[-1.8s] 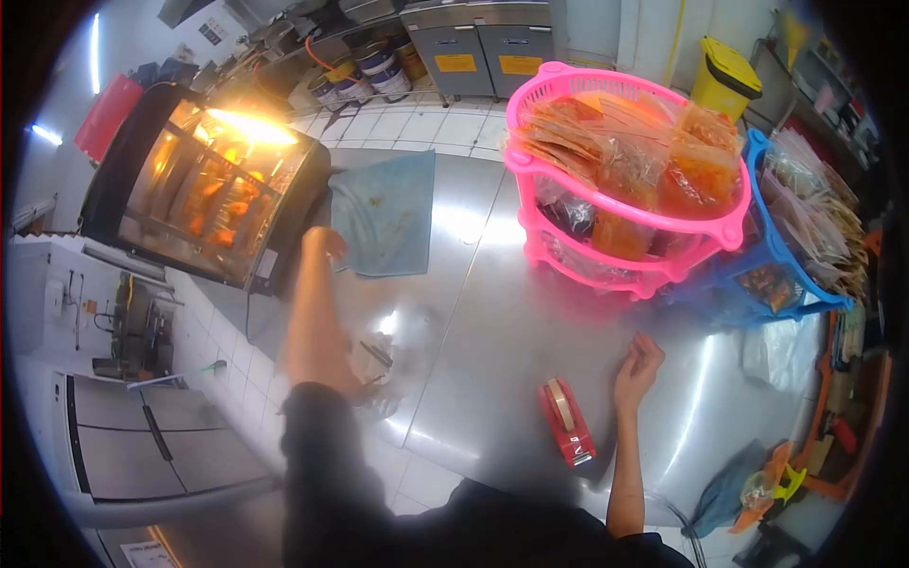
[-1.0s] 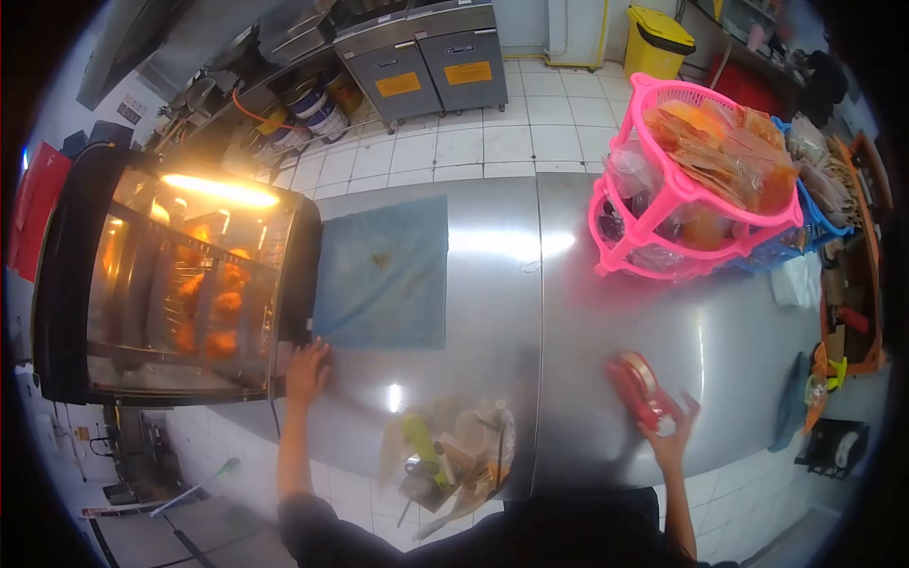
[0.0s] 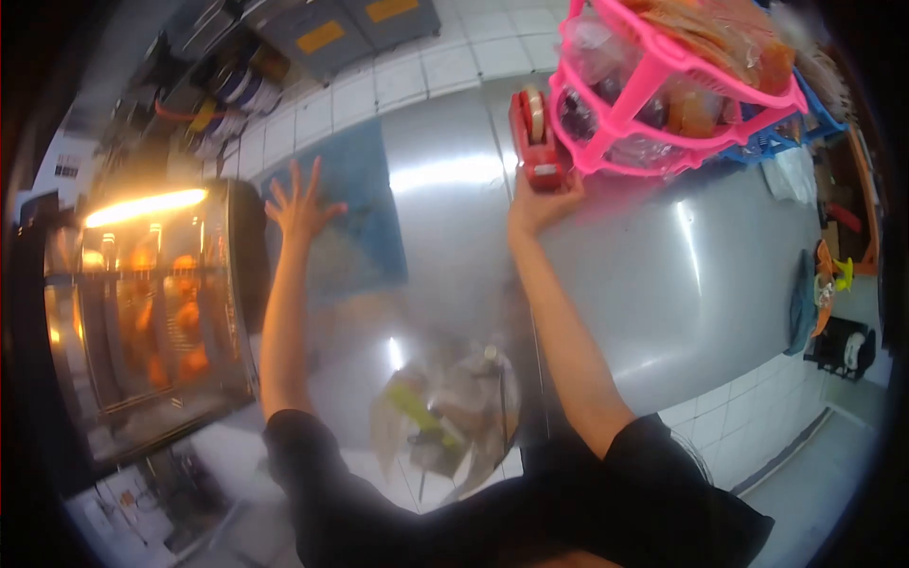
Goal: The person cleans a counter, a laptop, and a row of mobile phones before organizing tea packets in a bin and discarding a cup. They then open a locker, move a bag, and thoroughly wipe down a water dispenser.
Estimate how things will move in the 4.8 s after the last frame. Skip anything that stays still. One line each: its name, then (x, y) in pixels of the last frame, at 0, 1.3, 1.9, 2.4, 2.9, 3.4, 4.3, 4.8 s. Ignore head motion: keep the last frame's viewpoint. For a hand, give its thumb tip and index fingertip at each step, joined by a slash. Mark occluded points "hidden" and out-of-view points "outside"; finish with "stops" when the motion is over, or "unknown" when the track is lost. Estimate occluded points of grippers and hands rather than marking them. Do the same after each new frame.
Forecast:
small box with scissors and green knife: (438, 430) (431, 429) (568, 283) (583, 215) stops
clear plastic holder with pens: (483, 381) (581, 321) (650, 236) (649, 198) stops
plastic packet with dark contents: hidden (488, 388) (488, 388) (488, 388) (477, 352) (556, 374) hidden hidden
clear packet with brown contents: hidden (379, 405) (379, 405) (379, 405) (379, 405) (384, 404) (722, 213) (705, 204)
left hand: (344, 205)/(313, 165) (457, 451)/(407, 443) (582, 324)/(528, 283) (580, 266)/(555, 235) (488, 402)/(481, 384) (389, 441)/(374, 447) (721, 210)/(702, 183) (518, 234)/(516, 221)
right hand: (524, 163)/(576, 166) (586, 367)/(603, 280) (649, 268)/(676, 210) (648, 226)/(683, 181) (610, 339)/(619, 311) (613, 411)/(615, 371) (735, 253)/(761, 215) (695, 239)/(724, 215)

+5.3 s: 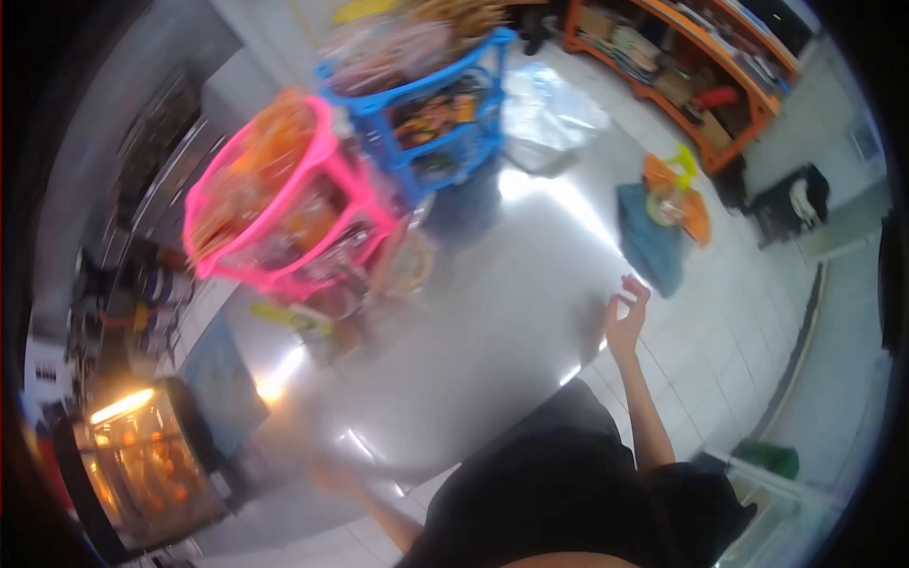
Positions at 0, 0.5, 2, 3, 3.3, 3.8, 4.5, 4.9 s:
spray bottle with yellow trigger: (670, 192) (674, 192) (488, 352) outside outside outside (173, 552) outside
blue and orange cleaning cloths: (656, 231) (656, 231) hidden outside outside outside outside outside
left hand: (324, 450)/(318, 449) (526, 327)/(501, 319) (581, 544)/(577, 550) outside outside outside outside outside/(226, 567)
right hand: (611, 296)/(627, 273) (683, 174)/(695, 165) (478, 346)/(463, 323) outside outside outside (171, 556)/(163, 553) outside

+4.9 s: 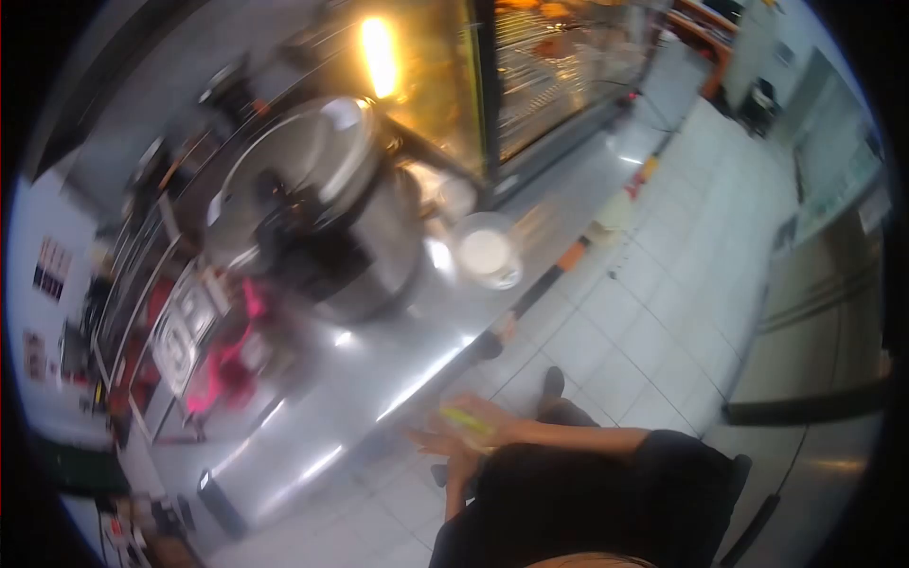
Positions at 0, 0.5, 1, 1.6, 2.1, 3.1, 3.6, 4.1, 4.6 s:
spray bottle with yellow trigger: (469, 423) (720, 258) (760, 280) (772, 142) (775, 117) (733, 48) (728, 43) stops
blue and orange cleaning cloths: (558, 427) (634, 305) (707, 179) (734, 120) (734, 86) (687, 19) (669, 9) stops
left hand: (481, 442)/(460, 438) (656, 284)/(628, 279) (722, 176)/(713, 168) (735, 111)/(734, 109) (732, 78)/(734, 78) (685, 10)/(685, 9) (667, 0)/outside (681, 18)/(679, 14) (682, 17)/(679, 11)
right hand: (461, 423)/(439, 404) (722, 249)/(729, 226) (761, 276)/(771, 268) (774, 139)/(777, 131) (776, 115)/(780, 112) (735, 46)/(738, 44) (728, 42)/(733, 43) (726, 43)/(733, 44) (720, 34)/(724, 33)

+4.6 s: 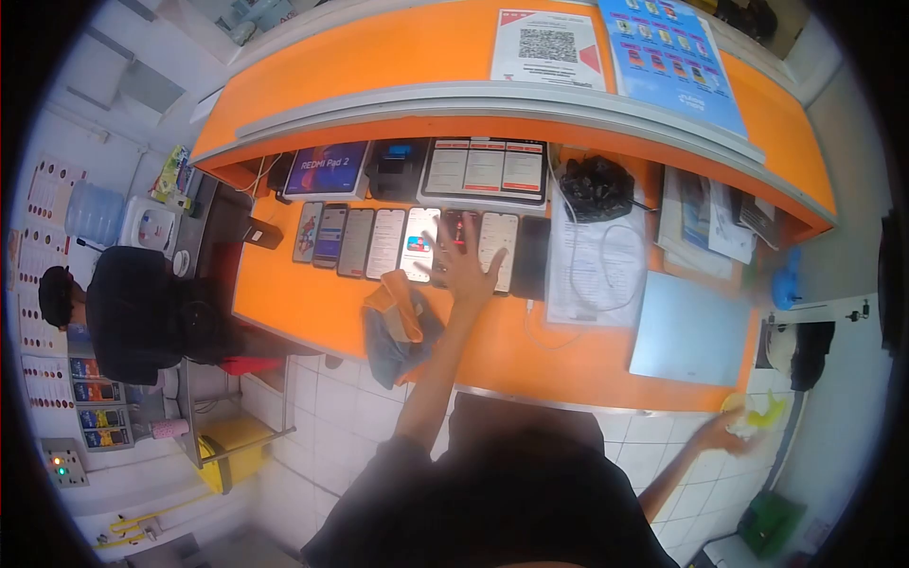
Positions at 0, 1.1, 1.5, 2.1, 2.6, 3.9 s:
spray bottle with yellow trigger: (748, 415) (748, 415) (748, 415) (748, 415) (748, 415) (579, 292)
blue and orange cleaning cloths: (399, 329) (473, 360) (270, 295) (397, 371) (532, 537) (739, 413)
small black box speaker: (261, 234) (258, 221) (263, 215) hidden hidden hidden
left hand: (504, 249)/(466, 212) (265, 217)/(249, 211) (264, 226)/(261, 206) (267, 235)/(257, 224) (679, 459)/(703, 421) (591, 272)/(588, 241)
right hand: (743, 397)/(762, 426) (459, 361)/(472, 334) (256, 311)/(245, 288) (369, 378)/(370, 351) (548, 538)/(566, 553) (742, 389)/(768, 378)

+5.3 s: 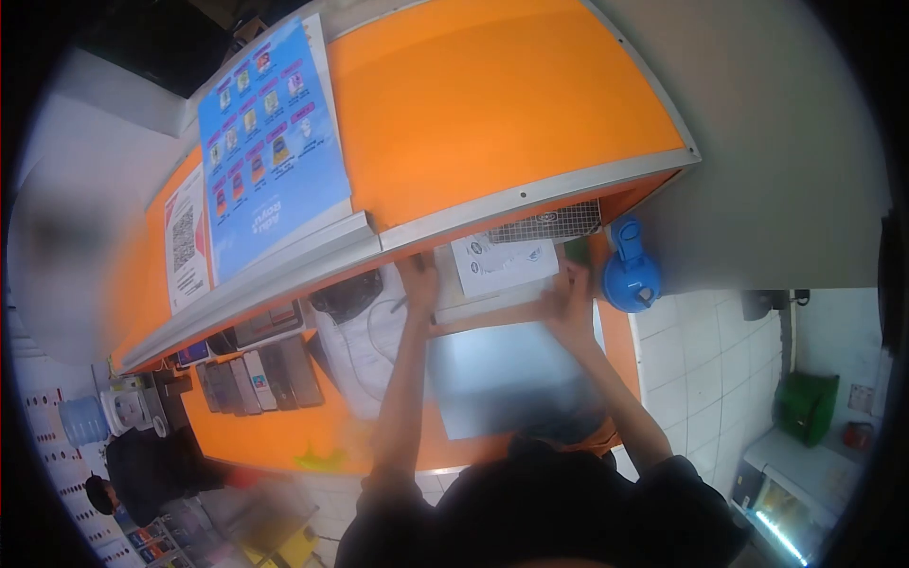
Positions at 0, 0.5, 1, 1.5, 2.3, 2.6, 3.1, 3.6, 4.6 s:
stack of papers and notebooks: (497, 270) (501, 277) (506, 274) (507, 272) (507, 256) (511, 249) (512, 233) stops
black plastic bag: (348, 295) (348, 295) (348, 295) (348, 295) (348, 295) (348, 295) (335, 285) (417, 351) (438, 399)
left hand: (425, 239)/(409, 225) (427, 226)/(417, 220) (433, 238)/(424, 227) (441, 232)/(424, 223) (449, 210)/(451, 197) (461, 232)/(458, 212) (357, 292)/(339, 276) (453, 382)/(458, 373) (466, 391)/(450, 360)
right hand: (547, 290)/(565, 258) (552, 263)/(564, 242) (559, 278)/(572, 250) (562, 276)/(568, 252) (548, 224)/(532, 191) (562, 219)/(545, 183) (496, 280)/(485, 244) (426, 347)/(447, 298) (475, 433)/(458, 390)

